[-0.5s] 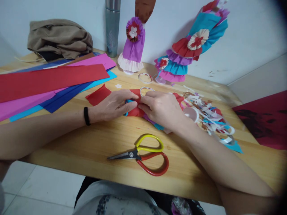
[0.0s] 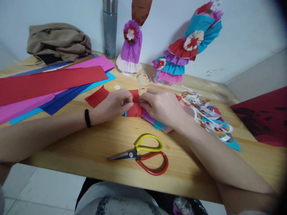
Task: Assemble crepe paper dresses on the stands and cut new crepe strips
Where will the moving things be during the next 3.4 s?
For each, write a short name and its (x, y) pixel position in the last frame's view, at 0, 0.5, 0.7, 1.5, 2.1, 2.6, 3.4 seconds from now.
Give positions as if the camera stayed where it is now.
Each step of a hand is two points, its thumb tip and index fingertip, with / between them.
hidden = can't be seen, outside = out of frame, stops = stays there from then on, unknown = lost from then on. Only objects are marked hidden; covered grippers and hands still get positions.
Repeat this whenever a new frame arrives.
left hand: (130, 102)/(129, 105) (130, 102)/(128, 105) (131, 102)/(129, 105) (130, 101)/(127, 105) (123, 113)/(121, 120) (130, 103)/(127, 106) (129, 111)/(124, 117)
right hand: (144, 102)/(141, 101) (143, 106)/(142, 108) (143, 106)/(142, 108) (143, 105)/(141, 109) (141, 107)/(141, 109) stops

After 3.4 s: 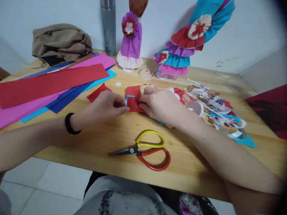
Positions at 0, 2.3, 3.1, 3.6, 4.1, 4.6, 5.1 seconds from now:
mini dress stand with red-bodice, purple, blue and pink crepe dress: (150, 111) (152, 103) (152, 110) stops
left hand: (128, 108)/(123, 113) (138, 96)/(138, 96) (134, 99)/(140, 89) (134, 99)/(140, 88) (136, 100)/(140, 90) (134, 99)/(134, 86) (134, 99)/(135, 92)
right hand: (142, 103)/(143, 106) (143, 103)/(143, 105) (139, 93)/(140, 87) (143, 92)/(141, 95) (142, 97)/(138, 96) (143, 96)/(141, 99) (143, 95)/(141, 99)

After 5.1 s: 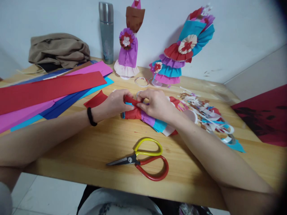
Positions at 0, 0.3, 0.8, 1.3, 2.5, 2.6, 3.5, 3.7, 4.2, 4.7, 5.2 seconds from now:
left hand: (132, 107)/(133, 100) (131, 107)/(130, 105) (132, 107)/(130, 107) (131, 107)/(131, 107) (131, 106)/(129, 108) (131, 106)/(130, 108) (131, 106)/(133, 107) (131, 106)/(133, 107) (131, 107)/(133, 107) (131, 107)/(132, 108) (132, 107)/(132, 110)
right hand: (140, 103)/(138, 106) (144, 104)/(140, 108) (144, 106)/(139, 110) (149, 105)/(140, 112) (143, 107)/(143, 111) (141, 106)/(142, 111) (141, 106)/(138, 111) (144, 107)/(144, 114) (147, 107)/(142, 114) (145, 103)/(136, 108) (144, 103)/(136, 109)

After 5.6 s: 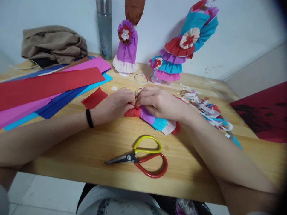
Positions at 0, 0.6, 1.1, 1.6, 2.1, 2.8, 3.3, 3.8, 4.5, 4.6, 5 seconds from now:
left hand: (133, 105)/(132, 109) (138, 112)/(134, 113) (136, 112)/(134, 113) (134, 112)/(132, 113) (133, 111)/(136, 98) (132, 107)/(132, 107) (131, 107)/(131, 105) (132, 107)/(133, 109) (132, 107)/(132, 109) (133, 107)/(132, 109) (134, 102)/(133, 107)
right hand: (142, 103)/(135, 110) (142, 106)/(140, 116) (145, 108)/(141, 118) (144, 108)/(139, 115) (141, 112)/(141, 118) (136, 111)/(134, 105) (138, 105)/(135, 109) (141, 109)/(139, 118) (146, 103)/(138, 112) (150, 96)/(139, 104) (162, 86)/(149, 91)

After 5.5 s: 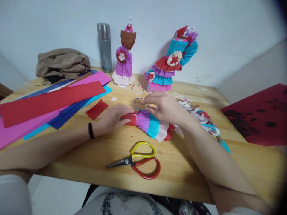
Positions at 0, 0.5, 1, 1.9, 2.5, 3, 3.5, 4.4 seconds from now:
thin white tape roll: (141, 104) (141, 104) (148, 97) (172, 75) (167, 88) (169, 81) (177, 76) (170, 85)
left hand: (129, 119)/(135, 113) (124, 98)/(126, 97) (132, 80)/(135, 81) (159, 78)/(155, 82) (154, 87)/(150, 90) (154, 76)/(152, 78) (159, 94)/(156, 100) (159, 88)/(162, 93)
right hand: (145, 106)/(141, 110) (156, 99)/(150, 101) unknown

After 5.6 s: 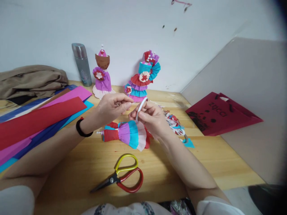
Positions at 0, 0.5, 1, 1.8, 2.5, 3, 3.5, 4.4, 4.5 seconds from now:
thin white tape roll: (142, 109) (142, 112) (139, 101) (135, 107) (133, 107) (135, 108) (130, 99) (131, 105) (132, 107)
scissors with red and yellow handles: (117, 177) (117, 177) (117, 177) (117, 177) (117, 177) (117, 177) (117, 177) (154, 154) (157, 141)
left hand: (131, 105)/(133, 106) (136, 116)/(135, 118) (129, 110)/(130, 115) (128, 105)/(135, 96) (129, 102)/(130, 103) (126, 103)/(125, 105) (127, 100)/(124, 104) (127, 102)/(125, 104) (128, 103)/(126, 105)
right hand: (137, 114)/(138, 113) (130, 119)/(126, 122) (145, 105)/(139, 105) (132, 114)/(128, 116) (132, 114)/(130, 118) (136, 113)/(136, 118) (152, 113)/(145, 104) (153, 170)/(138, 146) (164, 152)/(144, 139)

